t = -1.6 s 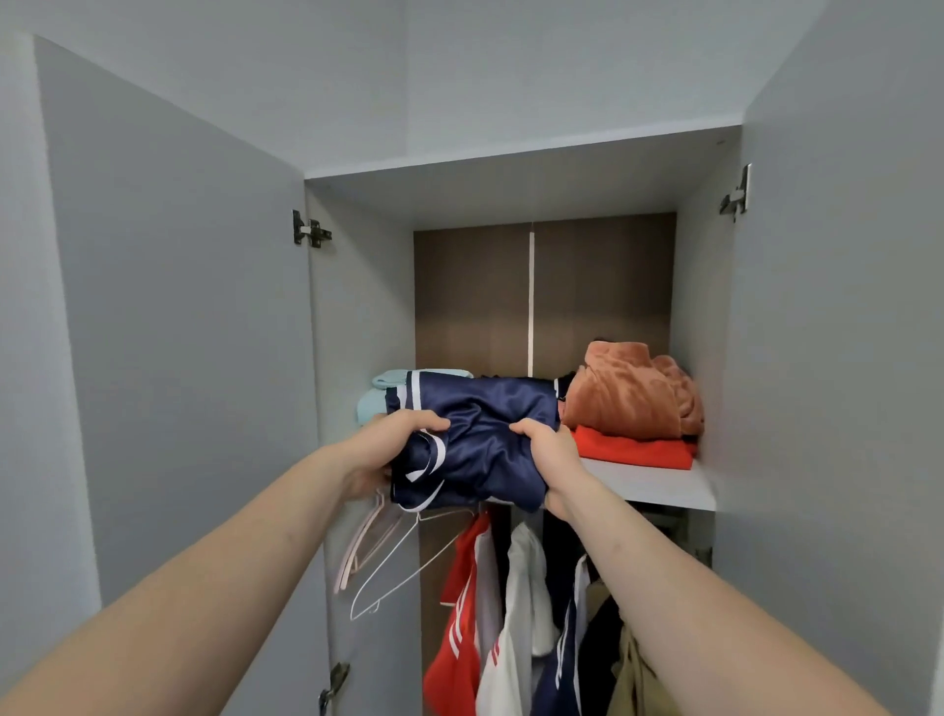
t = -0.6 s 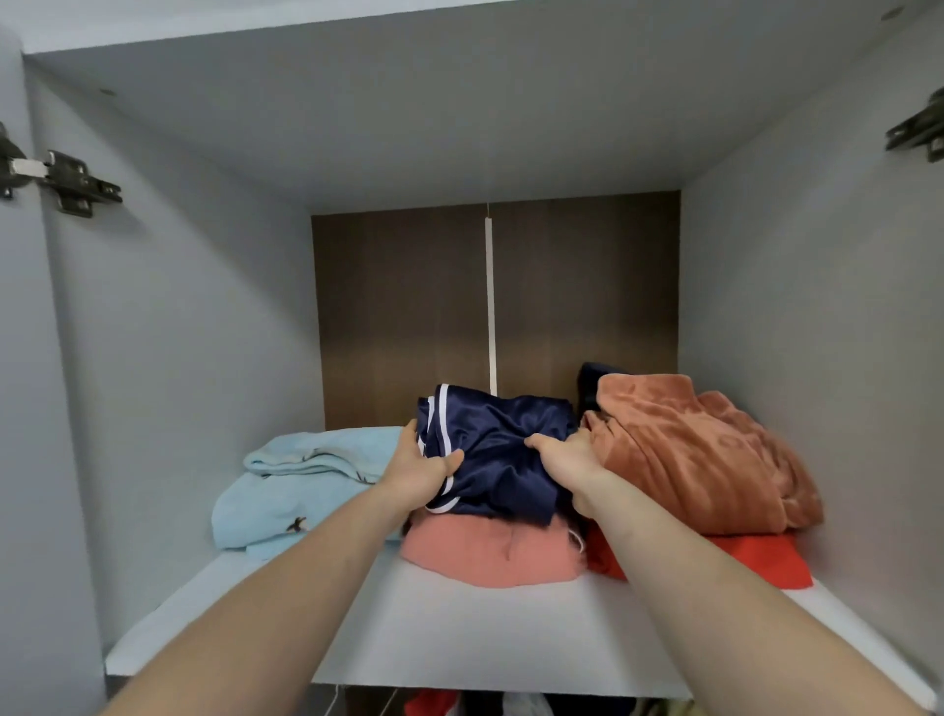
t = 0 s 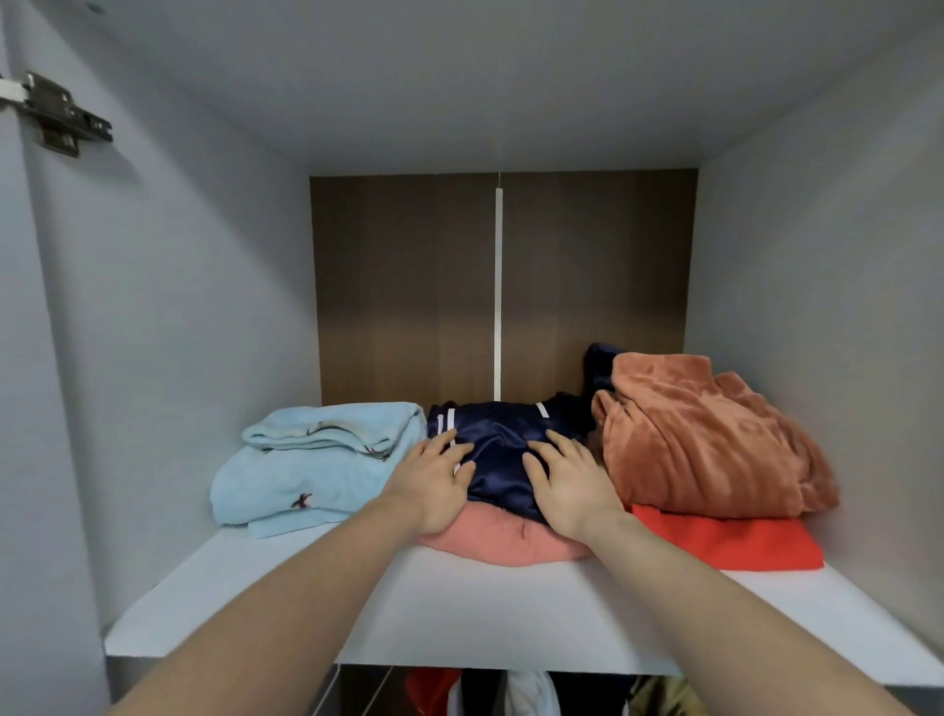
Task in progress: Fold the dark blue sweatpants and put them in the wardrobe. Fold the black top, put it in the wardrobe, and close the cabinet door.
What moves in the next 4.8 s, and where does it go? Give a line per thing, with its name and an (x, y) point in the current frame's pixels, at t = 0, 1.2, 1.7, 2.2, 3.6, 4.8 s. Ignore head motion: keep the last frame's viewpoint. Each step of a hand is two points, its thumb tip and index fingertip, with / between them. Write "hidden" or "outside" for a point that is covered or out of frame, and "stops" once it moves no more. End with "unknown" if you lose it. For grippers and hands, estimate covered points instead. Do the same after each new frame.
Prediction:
dark blue sweatpants with white stripes: (500, 455) outside hidden hidden hidden hidden

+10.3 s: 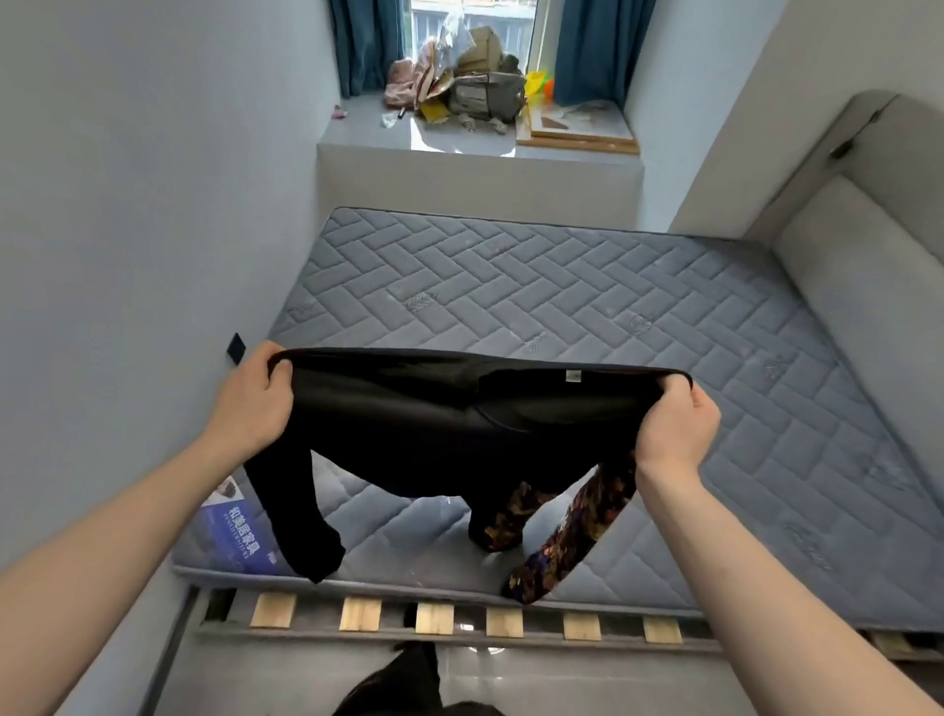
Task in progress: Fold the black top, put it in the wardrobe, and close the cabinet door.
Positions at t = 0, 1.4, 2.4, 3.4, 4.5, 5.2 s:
black sweatshirt with patterned sleeve: (450, 428) (437, 410) (455, 437) (439, 438) (450, 437) (455, 444)
left hand: (280, 360)/(289, 364) (405, 423)/(406, 413) (540, 540)/(536, 521) (350, 451)/(348, 445) (398, 466)/(412, 458) (423, 517)/(432, 508)
right hand: (661, 389)/(664, 409) (510, 435)/(532, 427) (615, 455)/(612, 463) (489, 485)/(505, 458) (478, 472)/(478, 457) (481, 516)/(491, 504)

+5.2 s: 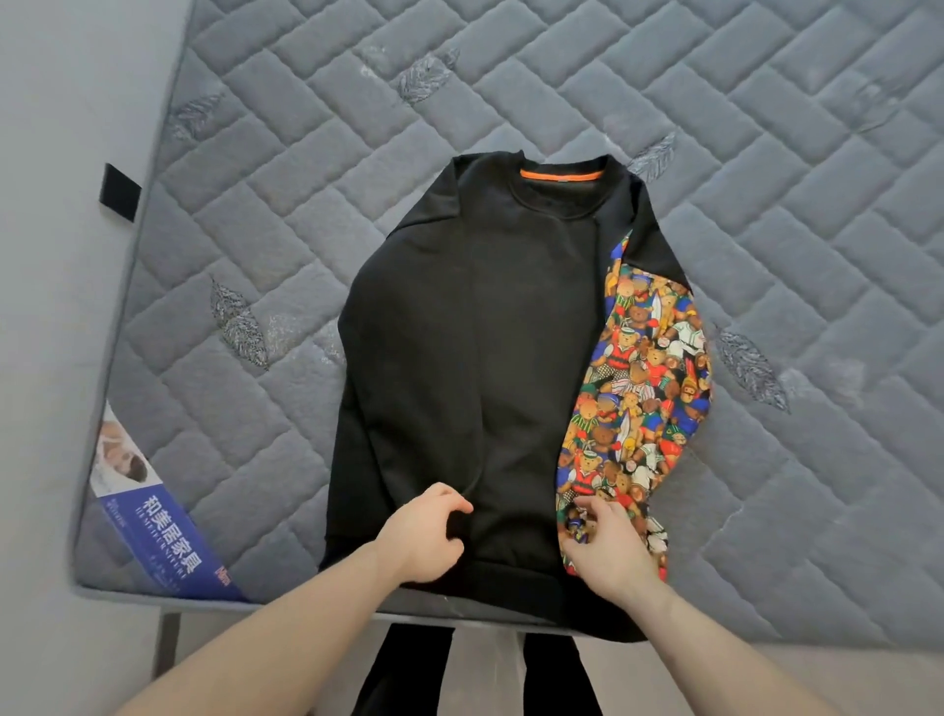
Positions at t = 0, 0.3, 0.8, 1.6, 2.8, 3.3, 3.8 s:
black sweatshirt with patterned sleeve: (509, 384) (514, 389) (512, 387) (557, 388) (590, 397) (596, 374) (594, 364)
left hand: (458, 534)/(472, 506) (412, 480)/(391, 453) (399, 510)/(352, 486) (526, 512)/(517, 434) (575, 390)/(581, 380) (508, 299)/(494, 272) (513, 305)/(488, 262)
right hand: (563, 529)/(577, 496) (592, 528)/(612, 487) (576, 545)/(606, 504) (612, 541)/(655, 497) (662, 368)/(682, 352) (656, 277)/(659, 289) (671, 296)/(699, 284)

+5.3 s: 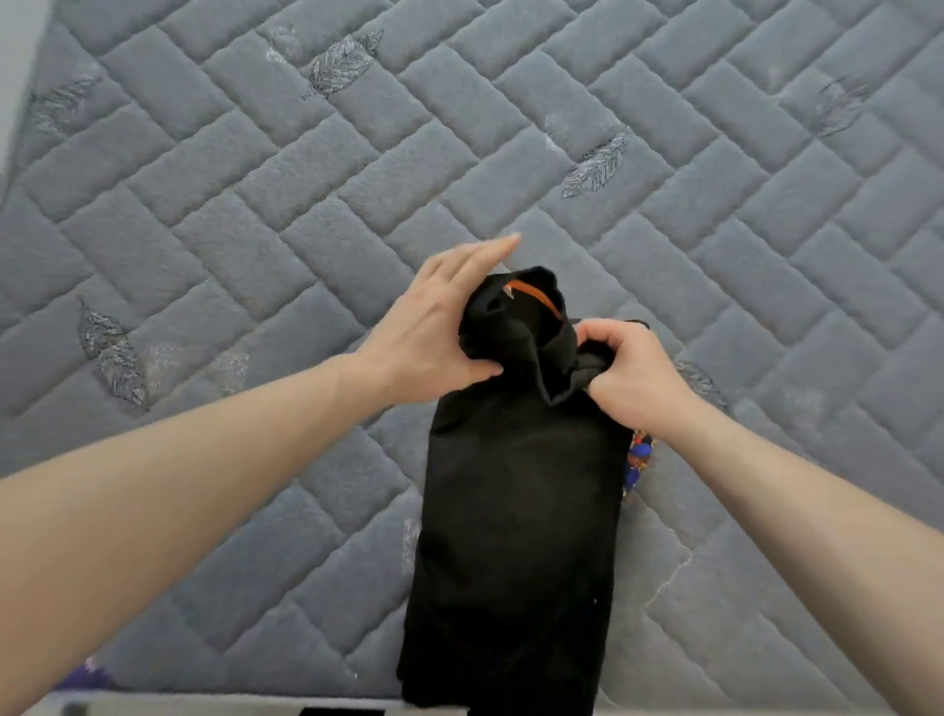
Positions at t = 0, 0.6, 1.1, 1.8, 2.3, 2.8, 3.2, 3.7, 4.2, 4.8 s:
black sweatshirt with patterned sleeve: (519, 487) (524, 543) (527, 518) (530, 498) (514, 563) (509, 567) (504, 557) (503, 555) (530, 669) hidden
left hand: (495, 367)/(512, 263) (505, 509)/(505, 484) (505, 402)/(504, 311) (471, 404)/(487, 364) (432, 598)/(463, 565) (468, 621)/(461, 596) (413, 544)/(413, 544) (437, 547)/(415, 520) (481, 629)/(445, 566) unknown
right hand: (595, 391)/(564, 370) (564, 477)/(559, 430) (590, 403)/(673, 336) (652, 409)/(685, 387) (619, 658)/(583, 572) (570, 559)/(639, 557) (582, 538)/(574, 548) (585, 515)/(601, 526) (593, 670)/(603, 636) unknown

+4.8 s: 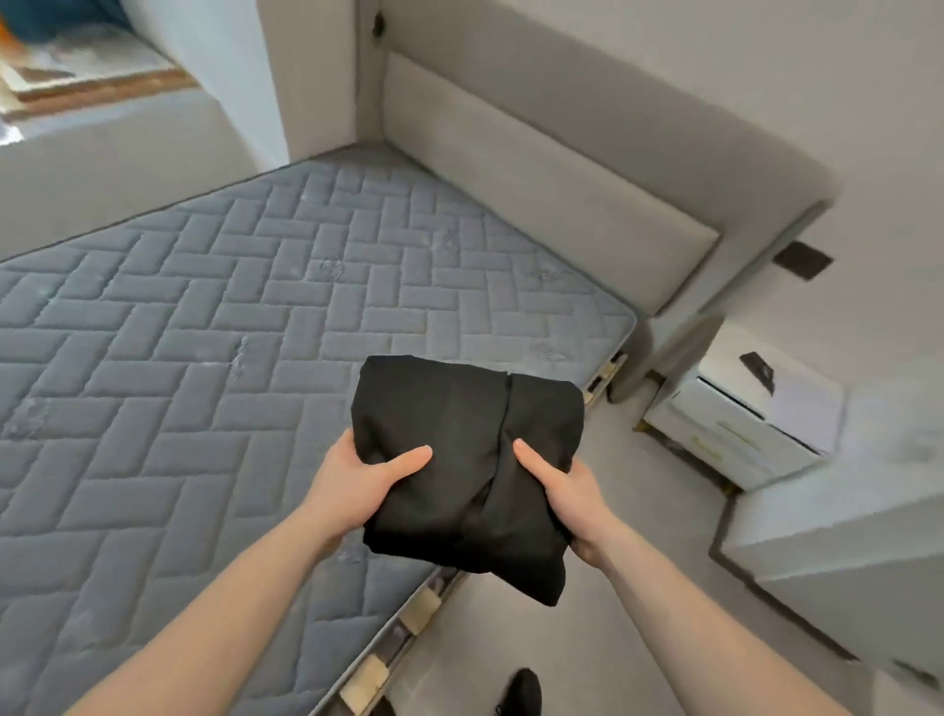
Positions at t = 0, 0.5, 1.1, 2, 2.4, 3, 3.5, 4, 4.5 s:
black sweatshirt with patterned sleeve: (468, 465) (911, 424) outside outside hidden hidden hidden hidden hidden
left hand: (424, 454)/(394, 426) (883, 377)/(817, 334) outside outside unknown
right hand: (505, 446)/(515, 446) outside outside unknown

